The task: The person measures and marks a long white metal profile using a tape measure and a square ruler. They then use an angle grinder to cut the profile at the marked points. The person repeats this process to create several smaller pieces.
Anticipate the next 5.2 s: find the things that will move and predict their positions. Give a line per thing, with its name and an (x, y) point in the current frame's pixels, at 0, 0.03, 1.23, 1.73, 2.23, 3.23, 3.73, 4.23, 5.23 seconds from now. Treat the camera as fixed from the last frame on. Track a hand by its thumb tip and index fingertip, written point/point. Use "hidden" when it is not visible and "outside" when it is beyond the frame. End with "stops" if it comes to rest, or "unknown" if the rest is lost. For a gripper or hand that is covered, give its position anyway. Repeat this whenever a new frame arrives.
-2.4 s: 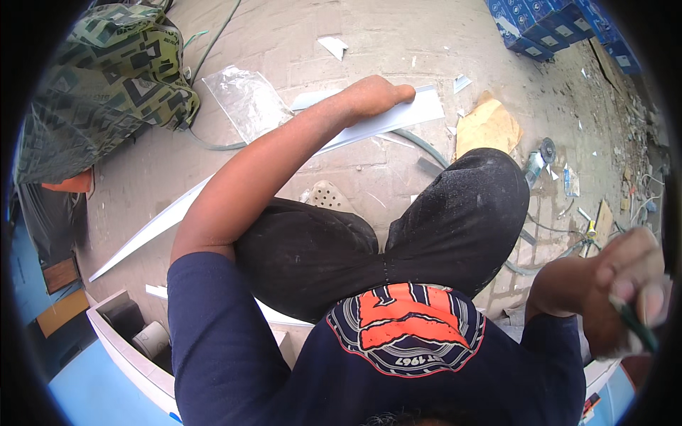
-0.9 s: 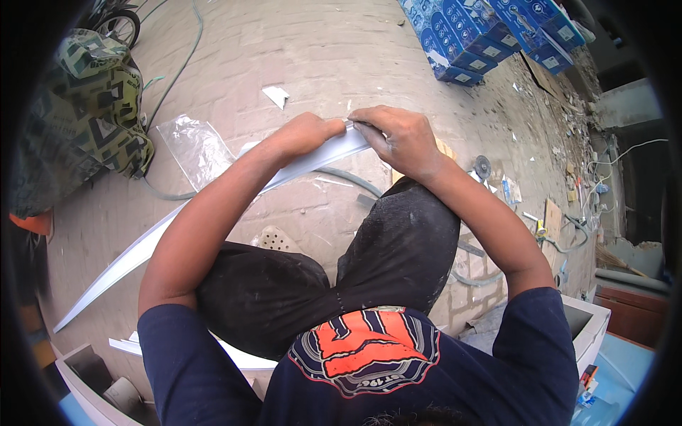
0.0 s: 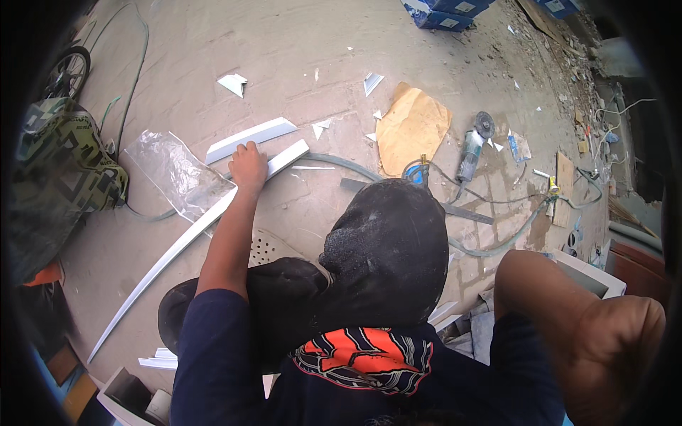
long white metal profile: (211, 216) (211, 216) (211, 216) (211, 216) (194, 213) (187, 212) (184, 212) (181, 213) (175, 213)
teal angle grinder: (473, 147) (473, 147) (447, 103) (358, 112) (334, 126) (328, 125) (326, 123) (325, 121) (320, 121)
short white mitered profile piece: (250, 137) (253, 136) (239, 115) stops
left hand: (265, 156)/(251, 151) (265, 154)/(252, 150) (406, 173)/(398, 154) (301, 175)/(282, 156) (255, 184)/(242, 172) (252, 180)/(241, 170) stops

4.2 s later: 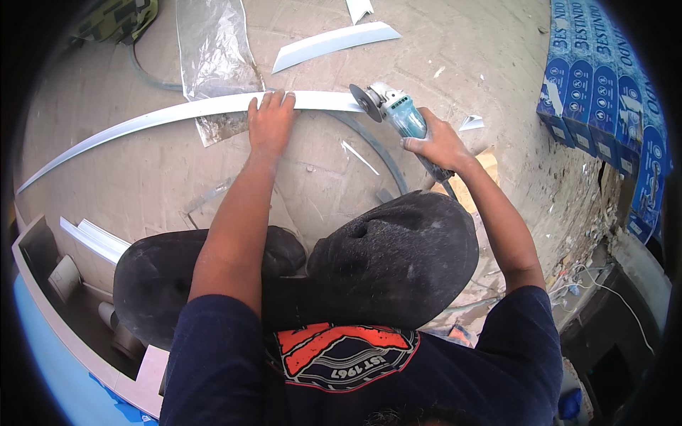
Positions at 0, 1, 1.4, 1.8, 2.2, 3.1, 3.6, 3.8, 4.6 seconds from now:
long white metal profile: (192, 110) (185, 113) (179, 115) (179, 113) (176, 111) (376, 251) stops
teal angle grinder: (404, 117) (396, 111) (391, 107) (395, 111) (399, 113) (464, 214) (482, 221) (492, 220) (490, 216)
left hand: (294, 113)/(290, 96) (296, 112)/(291, 97) (293, 111)/(291, 98) (292, 110)/(290, 96) (304, 114)/(299, 93) (424, 238)/(419, 222) (399, 175)/(402, 152) (319, 64)/(318, 49) (263, 81)/(271, 59)
right hand: (407, 143)/(415, 115) (399, 137)/(412, 108) (394, 134)/(409, 103) (399, 137)/(411, 111) (398, 137)/(410, 112) (451, 211)/(440, 199) (472, 217)/(473, 223) (482, 212)/(485, 221) (469, 213)/(481, 218)

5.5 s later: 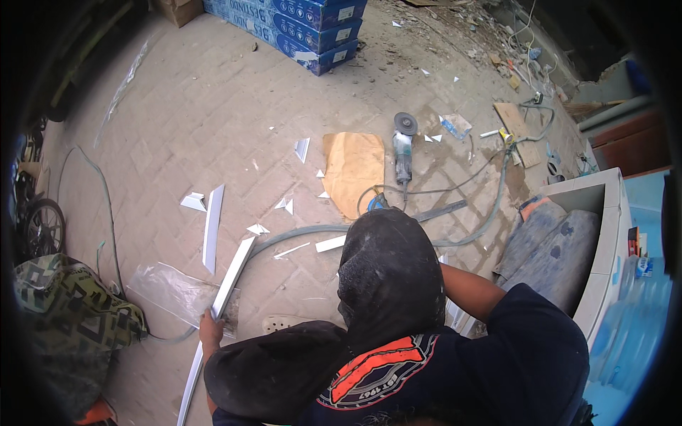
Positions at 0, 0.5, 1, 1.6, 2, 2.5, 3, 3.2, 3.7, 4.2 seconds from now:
long white metal profile: (202, 349) (218, 312) (248, 279) (272, 246) (279, 241) (279, 241) (282, 235) (278, 238) (282, 226) (272, 233)
blue tape measure with yellow blade: (377, 203) (378, 204) (377, 200) (307, 227) (290, 274) (275, 333) (253, 344) (244, 346) (249, 314) (235, 329)
left hand: (224, 322)/(207, 309) (226, 320)/(213, 314) (245, 308)/(232, 297) (278, 266)/(268, 251) (298, 278)/(288, 267) (269, 339)/(258, 334) (251, 342)/(248, 343) (248, 342)/(248, 345) (256, 304)/(254, 314) (243, 311)/(240, 321)
right hand: (395, 254)/(395, 235) (394, 231)/(401, 211) (383, 204)/(397, 184) (313, 232)/(312, 206) (287, 250)/(289, 252) (457, 88)/(450, 89) (311, 208)/(306, 193) (298, 215)/(296, 203) (310, 181)/(309, 180) (319, 167)/(318, 174)

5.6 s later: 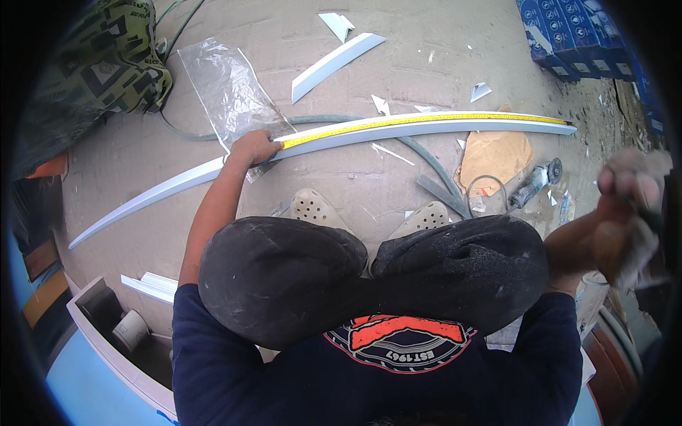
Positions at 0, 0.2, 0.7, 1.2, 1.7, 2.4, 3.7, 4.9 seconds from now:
long white metal profile: (298, 147) (298, 147) (361, 131) (356, 131) (335, 137) (337, 138) (338, 136) (344, 138)
green pencil: hidden (436, 83) (405, 113) (403, 113) (412, 110) (412, 116) (419, 109) (429, 116)
left hand: (280, 146)/(268, 140) (281, 147)/(268, 139) (273, 149)/(258, 148) (272, 151)/(257, 149) (277, 154)/(261, 155) stops

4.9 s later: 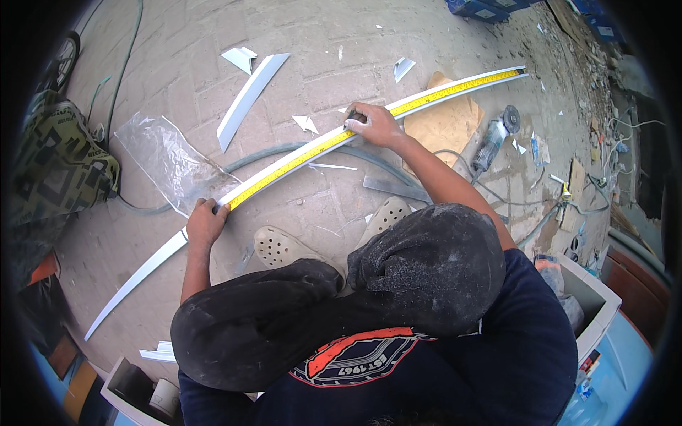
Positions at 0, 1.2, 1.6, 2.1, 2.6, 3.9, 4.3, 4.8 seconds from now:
long white metal profile: (277, 170) (275, 175) (275, 170) (275, 170) (285, 163) (295, 149) stops
green pencil: (355, 115) (354, 120) (354, 117) (353, 118) (384, 110) (441, 181) (470, 217) (472, 135)
blue tape measure with yellow blade: (215, 210) (216, 213) (216, 209) (216, 210) (216, 202) (222, 260) (216, 264) (235, 262)
left hand: (226, 206)/(215, 209) (227, 209)/(216, 211) (227, 206)/(215, 208) (227, 207)/(215, 209) (228, 198)/(216, 202) (223, 250)/(215, 255) (220, 257)/(213, 263) (248, 253)/(233, 251)
right hand: (349, 125)/(348, 117) (350, 129)/(349, 122) (349, 128)/(349, 120) (347, 127)/(347, 119) (384, 112)/(384, 103) (439, 185)/(443, 174) (468, 216)/(472, 210) (464, 133)/(463, 119)

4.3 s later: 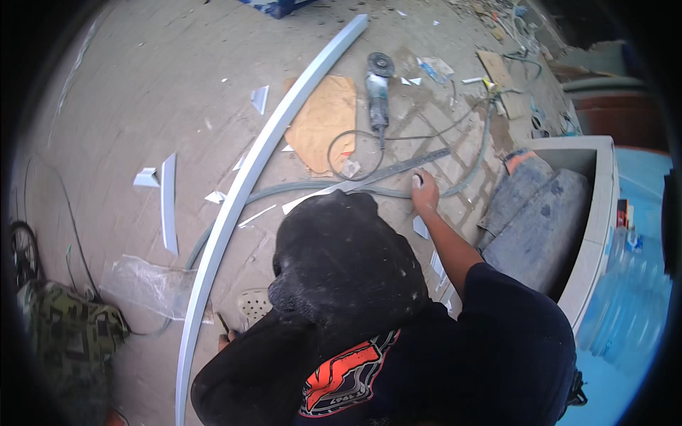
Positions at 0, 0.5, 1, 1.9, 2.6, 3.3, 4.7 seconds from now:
long white metal profile: (228, 216) (228, 216) (228, 216) (222, 242) (239, 222) (245, 221) (248, 220)
green pencil: (419, 178) (365, 108) (349, 126) (262, 142) (269, 146) (272, 147) (258, 189)
blue tape measure with yellow blade: (229, 338) (240, 329) (244, 334) stops
metal square ruler: hidden hidden (262, 341) (191, 292) (270, 209) (274, 210) (276, 211)
left hand: (231, 331)/(230, 338) (249, 316)/(237, 320) (268, 338)/(266, 349) (162, 306)/(154, 299) (242, 202)/(234, 194) stops
right hand: (417, 178)/(418, 170) (357, 111)/(351, 99) (340, 131)/(335, 123) (279, 158)/(263, 149) (282, 163)/(267, 153) (285, 163)/(269, 154) (258, 195)/(261, 187)

